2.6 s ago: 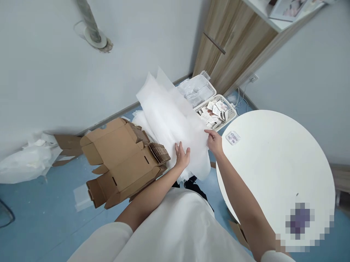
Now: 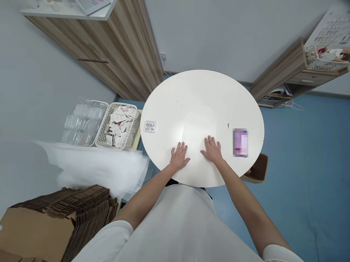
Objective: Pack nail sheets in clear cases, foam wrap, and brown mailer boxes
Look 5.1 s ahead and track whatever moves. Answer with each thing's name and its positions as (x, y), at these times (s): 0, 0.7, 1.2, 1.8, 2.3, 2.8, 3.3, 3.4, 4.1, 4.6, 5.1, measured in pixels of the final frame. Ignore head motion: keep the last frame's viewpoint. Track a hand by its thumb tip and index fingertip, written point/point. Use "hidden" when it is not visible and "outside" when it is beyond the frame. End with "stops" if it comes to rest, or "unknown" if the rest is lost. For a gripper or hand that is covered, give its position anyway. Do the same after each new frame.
clear case with nail sheet: (150, 127) (150, 127) (150, 127) (183, 145) (195, 164) stops
left hand: (190, 159)/(189, 147) (146, 134)/(141, 127) (147, 135)/(146, 127) (174, 151)/(178, 144) (187, 168)/(190, 163) (189, 175)/(191, 166) (187, 184)/(187, 175) (187, 184)/(187, 175) (184, 166)/(183, 168) (186, 167)/(192, 167) (192, 174)/(195, 168)

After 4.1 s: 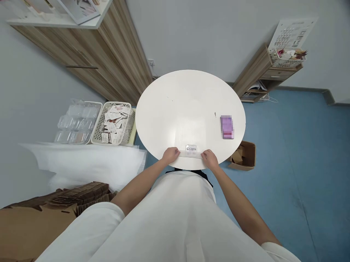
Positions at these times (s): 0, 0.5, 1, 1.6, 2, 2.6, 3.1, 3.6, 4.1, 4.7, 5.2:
white foam wrap sheet: (191, 125) (190, 125) (191, 125) (189, 128) (189, 130) (188, 133) (189, 134) (189, 136) (188, 136) (187, 136) (185, 135)
clear case with nail sheet: (191, 150) (191, 150) (191, 150) (187, 158) (187, 153) (188, 149) hidden hidden hidden hidden hidden
left hand: (179, 152)/(179, 154) (181, 153)/(187, 152) (187, 158)/(189, 153) (184, 163)/(184, 160) (183, 150)/(184, 149) (174, 144)/(172, 143) (183, 156)/(187, 147) (181, 149)/(181, 148) (176, 144)/(175, 135) (184, 148)/(184, 146) (171, 140)/(170, 133)
right hand: (203, 154)/(202, 156) (200, 153)/(196, 152) (194, 158)/(193, 154) (191, 164)/(191, 161) (192, 149)/(192, 149) (205, 146)/(205, 141) (192, 156)/(189, 149) (194, 150)/(193, 150) (197, 144)/(200, 136) (193, 149)/(193, 148) (196, 137)/(199, 130)

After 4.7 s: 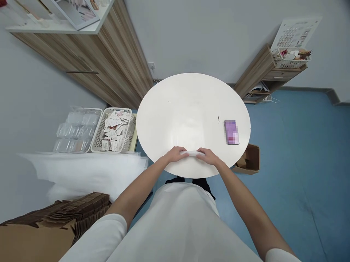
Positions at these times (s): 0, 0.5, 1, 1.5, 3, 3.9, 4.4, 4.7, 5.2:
left hand: (187, 155)/(187, 153) (174, 146)/(172, 139) (185, 162)/(188, 152) (179, 146)/(178, 148) (179, 145)/(178, 147) (191, 157)/(194, 147) (195, 160)/(196, 149) (193, 154)/(192, 141) (189, 155)/(191, 148)
right hand: (198, 157)/(196, 155) (200, 144)/(203, 136) (195, 162)/(191, 153) (197, 145)/(197, 144) (197, 144)/(197, 145) (201, 144)/(208, 139) (200, 142)/(202, 143) (195, 141)/(196, 140) (193, 148)/(192, 139)

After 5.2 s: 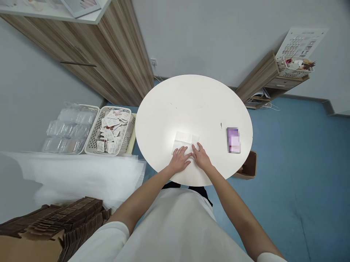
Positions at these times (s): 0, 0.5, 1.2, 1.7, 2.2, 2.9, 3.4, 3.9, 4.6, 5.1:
white foam wrap sheet: (186, 145) (181, 148) (185, 149) (186, 148) (188, 148) (186, 149) (186, 156) (186, 150) (185, 150) (163, 141)
left hand: (190, 163)/(192, 155) (178, 154)/(169, 148) (183, 157)/(182, 152) (189, 163)/(193, 159) (185, 158)/(187, 150) (182, 157)/(187, 149) (186, 166)/(184, 158) (182, 151)/(178, 144) (181, 155)/(178, 152) (158, 146)/(157, 145)
right hand: (194, 155)/(193, 145) (189, 157)/(187, 147) (188, 158)/(187, 148) (190, 152)/(188, 148) (190, 151)/(188, 147) (191, 161)/(185, 149) (190, 162)/(190, 161) (192, 156)/(190, 147) (193, 156)/(191, 150) (171, 148)/(169, 144)

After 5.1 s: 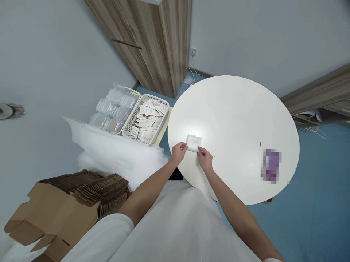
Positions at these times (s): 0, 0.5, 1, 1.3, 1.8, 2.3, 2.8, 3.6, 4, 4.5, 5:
white foam wrap sheet: (194, 143) (180, 123) stops
brown cardboard mailer box: (54, 218) (54, 218) (54, 218) (54, 218) (54, 218) (54, 218) (71, 210) (71, 208) (57, 216) (41, 219) (72, 195)
left hand: (187, 147)/(187, 145) (173, 128)/(173, 124) (173, 127)/(172, 123) (173, 130)/(170, 124) (177, 155)/(176, 150) (154, 201)/(152, 188) (69, 245)/(63, 240) (77, 248)/(70, 231) (56, 260)/(72, 242) outside/(55, 253) (40, 261)/outside
right hand: (200, 152)/(198, 147) (184, 134)/(183, 128) (184, 135)/(183, 127) (186, 137)/(188, 129) (198, 159)/(199, 153) (167, 180)/(165, 176) (85, 221)/(73, 210) (67, 203)/(72, 198) (40, 231)/(51, 216) (31, 245)/(20, 224) (65, 225)/(66, 194)

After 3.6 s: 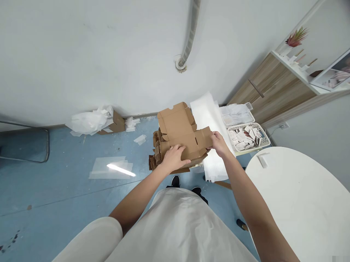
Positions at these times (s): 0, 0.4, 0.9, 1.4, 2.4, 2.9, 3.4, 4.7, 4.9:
brown cardboard mailer box: (182, 136) (182, 133) (182, 128) (201, 134) (295, 237) (277, 221) (279, 219) (271, 216) (273, 217)
left hand: (190, 161)/(186, 148) (186, 155)/(189, 155) (190, 155)/(193, 152) (185, 147)/(167, 131) (288, 223)/(289, 220) (267, 204)/(269, 199) (265, 228)/(271, 223) (264, 213)/(285, 216) (264, 214)/(285, 217)
right hand: (209, 136)/(209, 136) (209, 138)/(205, 135) (205, 139)/(204, 126) (230, 149)/(232, 136) outside outside/(296, 256) outside (303, 244)/(299, 236) (289, 241)/(304, 238)

